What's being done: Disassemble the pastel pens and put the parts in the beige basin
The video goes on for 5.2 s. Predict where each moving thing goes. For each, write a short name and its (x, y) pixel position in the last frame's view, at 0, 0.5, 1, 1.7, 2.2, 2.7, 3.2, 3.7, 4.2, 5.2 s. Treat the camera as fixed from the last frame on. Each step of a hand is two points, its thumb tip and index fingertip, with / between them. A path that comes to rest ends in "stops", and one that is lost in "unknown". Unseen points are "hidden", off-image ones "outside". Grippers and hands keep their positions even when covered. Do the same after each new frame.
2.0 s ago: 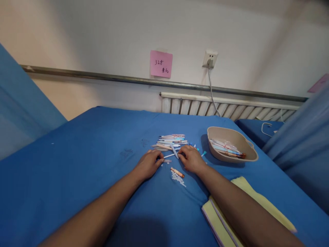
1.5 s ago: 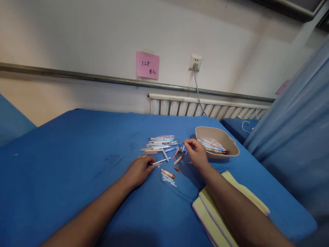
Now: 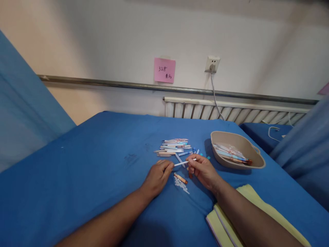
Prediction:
white pen refill: (184, 163) (188, 159) (185, 161) (186, 160) (187, 159) (190, 158) (190, 159) (190, 157) (191, 155) (184, 161)
left hand: (173, 164)/(175, 167) (164, 148)/(165, 149) (167, 148)/(166, 149) (174, 166)/(172, 165) (172, 166)/(171, 165) (170, 175)/(170, 175) (164, 166)/(165, 163) (166, 163)/(165, 162) (168, 162)/(165, 161) (171, 166)/(169, 166)
right hand: (191, 161)/(188, 161) (195, 153)/(191, 156) (193, 154)/(189, 157) (195, 155)/(191, 157) (195, 155)/(191, 157) (196, 152)/(194, 155) (196, 154)/(193, 157) (198, 153)/(195, 156) (199, 152)/(196, 154) (192, 158)/(186, 160)

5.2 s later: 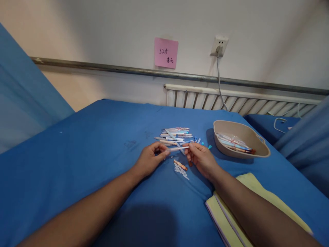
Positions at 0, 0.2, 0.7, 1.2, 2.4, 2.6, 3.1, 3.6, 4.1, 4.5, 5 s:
white pen refill: (184, 148) (192, 143) (184, 152) (185, 149) (180, 152) (181, 149) (187, 146) (188, 144) (188, 145) (183, 150) (180, 143)
pale lilac pen barrel: (173, 150) (166, 147) (167, 153) hidden hidden hidden (166, 150) (165, 147) (168, 150) (173, 153) (174, 149)
left hand: (170, 152)/(167, 152) (164, 149)/(162, 150) (167, 165)/(168, 164) (169, 154)/(168, 155) (172, 155)/(169, 154) (169, 149)/(170, 148) (167, 155)/(169, 150) (166, 149)/(166, 149) (169, 151)/(169, 151) (172, 156)/(175, 153) (173, 156)/(174, 154)
right hand: (191, 144)/(185, 147) (200, 138)/(195, 142) (191, 144)/(187, 149) (195, 142)/(189, 146) (189, 146)/(184, 149) (190, 144)/(186, 148) (194, 141)/(191, 144) (197, 140)/(192, 143) (196, 140)/(191, 144) (189, 146)/(182, 148) (198, 139)/(190, 140)

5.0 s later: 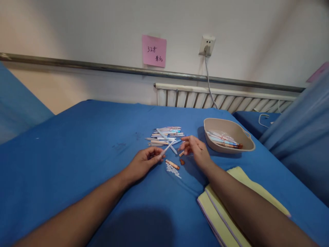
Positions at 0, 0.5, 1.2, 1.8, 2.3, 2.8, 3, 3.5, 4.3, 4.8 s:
pale lilac pen barrel: (165, 150) (159, 145) (158, 145) (159, 145) (159, 145) (164, 149) (166, 151) (168, 153) (162, 157) (165, 157)
small pale pen end cap: hidden hidden hidden hidden hidden (185, 142) (184, 143) (182, 150) (174, 157) (174, 157)
left hand: (164, 157)/(165, 156) (160, 151)/(161, 149) (160, 150)/(160, 148) (160, 150)/(160, 149) (161, 150)/(160, 148) (163, 155)/(164, 152) (164, 157)/(165, 155) (164, 157)/(167, 156) (166, 160)/(167, 150) (165, 156)/(166, 156)
right hand: (189, 138)/(181, 140) (174, 165)/(173, 162) (191, 139)/(190, 140) (185, 148)/(181, 144) (196, 155)/(192, 153) (187, 144)/(184, 146) (186, 145)/(183, 146) (183, 151)/(180, 153) (175, 156)/(172, 158) (176, 157)/(172, 158)

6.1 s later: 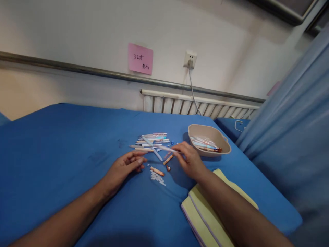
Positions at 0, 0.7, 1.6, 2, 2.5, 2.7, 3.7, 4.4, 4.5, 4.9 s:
pale lilac pen barrel: (166, 148) (201, 138) hidden hidden hidden hidden hidden hidden hidden hidden
peach pen barrel: (143, 149) (143, 149) (143, 149) (143, 157) (132, 146) (131, 146) (131, 149) (128, 155) (128, 154) (131, 151)
white pen refill with dark tip: hidden hidden hidden (151, 151) (152, 155) (152, 156) (151, 155) (157, 149) (160, 153) (159, 163)
left hand: (145, 160)/(147, 153) (144, 160)/(143, 157) (131, 150)/(132, 145) (139, 159)/(144, 157) (129, 149)/(128, 147) (128, 147)/(128, 146) (128, 146)/(129, 149) (133, 155)/(134, 152) (133, 154)/(134, 152) (131, 150)/(131, 152)
right hand: (177, 154)/(172, 149) (204, 137)/(203, 136) (165, 154)/(162, 151) (160, 155)/(157, 152) (160, 157)/(159, 155) (158, 158)/(158, 154) (159, 157)/(156, 156) (163, 156)/(162, 156) (165, 157)/(164, 158) (166, 157)/(166, 161)

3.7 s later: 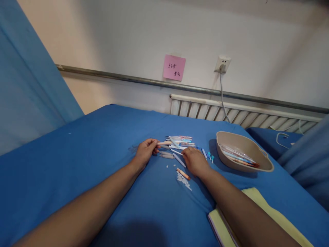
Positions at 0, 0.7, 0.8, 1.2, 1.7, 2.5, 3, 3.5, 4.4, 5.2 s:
peach pen barrel: (164, 143) (162, 148) (162, 147) (165, 145) (171, 149) (172, 155) (174, 160) (172, 154) (167, 155) (168, 157)
white pen refill with dark tip: (177, 152) (185, 148) (187, 152) (185, 161) (193, 155) (186, 155) (186, 159) (192, 162) (187, 161) (187, 159)
left hand: (160, 141)/(160, 143) (164, 149)/(164, 147) (164, 149)/(164, 147) (163, 144)/(162, 147) (167, 147)/(166, 150) (174, 156)/(173, 155) (177, 160)/(176, 158) (172, 157)/(167, 155) (172, 158)/(173, 164) (171, 160)/(174, 161)
right hand: (185, 156)/(182, 155) (191, 156)/(189, 155) (192, 157)/(190, 158) (193, 158)/(192, 161) (200, 150)/(200, 154) (194, 153)/(190, 154) (191, 154)/(187, 156) (198, 157)/(197, 161) (193, 158)/(193, 161) (192, 156)/(193, 158)

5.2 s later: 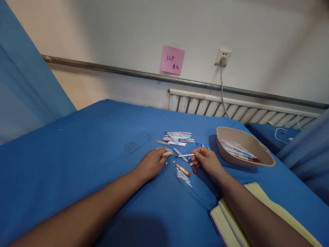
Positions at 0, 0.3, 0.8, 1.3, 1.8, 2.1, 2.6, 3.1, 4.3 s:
peach pen barrel: (167, 154) (169, 157) (167, 158) (166, 157) (160, 144) (157, 151) (158, 159) (159, 159) (162, 160)
white pen refill with dark tip: (186, 155) (186, 156) (184, 156) (180, 157) (181, 154) (181, 156) (178, 157) (179, 156) (180, 154)
left hand: (170, 156)/(173, 158) (170, 161)/(172, 160) (166, 161)/(170, 161) (169, 160)/(172, 156) (160, 136)/(167, 148) (166, 158)/(165, 154) (161, 157)/(161, 160) (162, 157)/(162, 161) (167, 153)/(167, 156)
right hand: (192, 152)/(193, 154) (192, 152)/(194, 154) (190, 153)/(191, 156) (185, 155)/(185, 157) (190, 153)/(188, 154) (189, 154)/(188, 156) (186, 154)/(185, 157) (187, 154)/(187, 156) (189, 154)/(187, 155)

